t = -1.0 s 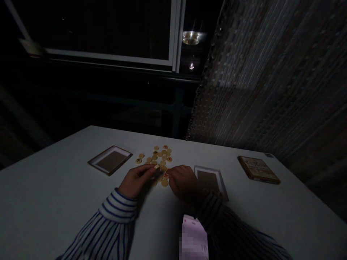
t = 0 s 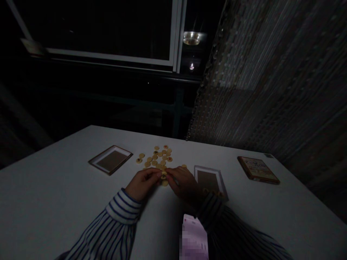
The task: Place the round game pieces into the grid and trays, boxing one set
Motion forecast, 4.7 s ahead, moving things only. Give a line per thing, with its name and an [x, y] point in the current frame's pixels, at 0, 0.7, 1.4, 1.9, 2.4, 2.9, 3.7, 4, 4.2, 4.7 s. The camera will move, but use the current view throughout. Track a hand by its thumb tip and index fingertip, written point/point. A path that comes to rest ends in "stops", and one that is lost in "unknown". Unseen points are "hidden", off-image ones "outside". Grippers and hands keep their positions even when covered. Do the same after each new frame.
round wooden piece with black marking: [164, 175] [163, 176] [166, 175] [167, 174] [173, 174] [191, 163] [195, 172] [196, 173] stops
left hand: [163, 174]/[164, 175] [163, 174]/[161, 172] [166, 174]/[165, 171] [167, 174]/[166, 169] [174, 173]/[172, 168] [191, 163]/[189, 159] [195, 172]/[193, 169] [197, 173]/[194, 170] stops
right hand: [168, 177]/[164, 172] [169, 175]/[165, 171] [177, 168]/[173, 164] [196, 164]/[191, 160] [203, 167]/[197, 166] [209, 165]/[202, 164] [202, 171]/[197, 170] [201, 172]/[196, 172] stops

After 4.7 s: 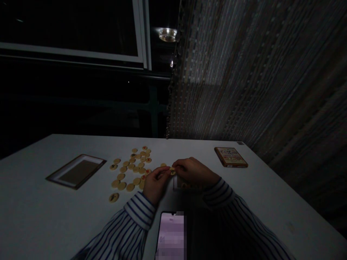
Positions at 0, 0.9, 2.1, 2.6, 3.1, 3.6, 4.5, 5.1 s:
round wooden piece with black marking: [173, 171] [174, 173] [172, 171] [174, 172] [178, 172] [179, 177] [178, 182] [178, 183]
left hand: [172, 171]/[171, 169] [173, 172]/[172, 169] [172, 172]/[170, 170] [173, 173]/[171, 170] [172, 175]/[171, 172] [172, 179]/[174, 175] stops
right hand: [178, 169]/[171, 169] [176, 171]/[171, 171] [173, 175]/[172, 170] [174, 177]/[172, 172] [179, 175]/[177, 171] [180, 178]/[180, 177] [178, 182]/[180, 182] [180, 183]/[177, 183]

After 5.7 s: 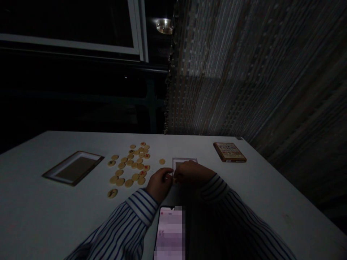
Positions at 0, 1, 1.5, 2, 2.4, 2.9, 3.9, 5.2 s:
right hand: [178, 178]/[177, 180] [178, 178]/[177, 180] [180, 175]/[179, 177] [184, 163]/[182, 165] [184, 164]/[183, 165] [184, 164]/[183, 166] [184, 177]/[182, 179] [193, 173]/[192, 176]

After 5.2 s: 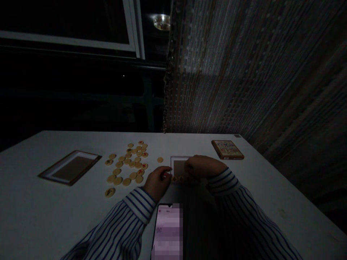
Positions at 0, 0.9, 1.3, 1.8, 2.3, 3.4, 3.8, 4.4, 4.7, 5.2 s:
left hand: [169, 175]/[171, 170] [169, 175]/[171, 170] [169, 175]/[172, 170] [169, 175]/[172, 170] [169, 175]/[171, 170] [169, 176]/[171, 170] [166, 171]/[167, 166] [140, 170]/[140, 165] [141, 178]/[141, 169] [139, 183]/[140, 176]
right hand: [191, 171]/[189, 173] [190, 174]/[188, 175] [189, 175]/[187, 176] [188, 176]/[187, 176] [189, 168]/[187, 170] [198, 160]/[195, 160] [192, 155]/[192, 154] [177, 155]/[173, 150] [161, 162]/[158, 158] [147, 173]/[146, 170]

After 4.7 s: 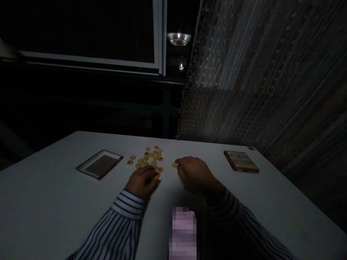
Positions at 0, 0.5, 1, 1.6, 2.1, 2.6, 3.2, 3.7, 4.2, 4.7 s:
round wooden piece with red marking: [155, 181] [155, 181] [156, 182] [155, 174] [155, 169] [156, 168] [159, 171] [159, 172] [159, 176] [159, 178]
left hand: [158, 180]/[157, 172] [155, 185]/[156, 179] [155, 185]/[156, 179] [156, 178]/[155, 171] [157, 171]/[155, 167] [157, 170]/[158, 168] [158, 172]/[160, 175] [160, 174]/[159, 173] [159, 175]/[157, 171] [148, 164]/[147, 163]
right hand: [179, 167]/[175, 163] [165, 176]/[163, 173] [165, 178]/[163, 175] [165, 176]/[163, 173] [166, 175]/[162, 171] [166, 175]/[162, 171] [162, 175]/[159, 169] [162, 175]/[159, 172] [159, 179]/[158, 173] [161, 182]/[158, 177]

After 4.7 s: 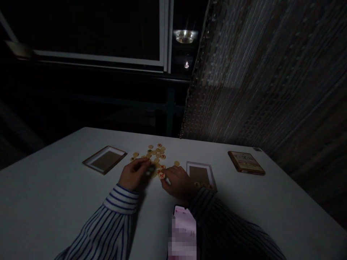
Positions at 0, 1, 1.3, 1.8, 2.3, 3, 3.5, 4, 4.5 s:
round wooden piece with red marking: hidden [146, 179] [146, 179] [146, 179] [146, 178] [147, 166] [147, 169] [145, 174] [146, 181]
left hand: [151, 162]/[150, 160] [137, 164]/[139, 163] [137, 165]/[139, 163] [140, 167]/[141, 164] [139, 167]/[141, 164] [145, 173]/[146, 164] [146, 174]/[148, 167] [146, 176]/[147, 171] [146, 183]/[148, 178]
right hand: [163, 179]/[161, 174] [157, 182]/[157, 176] [146, 182]/[145, 175] [146, 183]/[145, 176] [146, 182]/[146, 176] [148, 167]/[144, 168] [148, 167]/[146, 169] [154, 163]/[152, 165] [154, 169]/[152, 168]

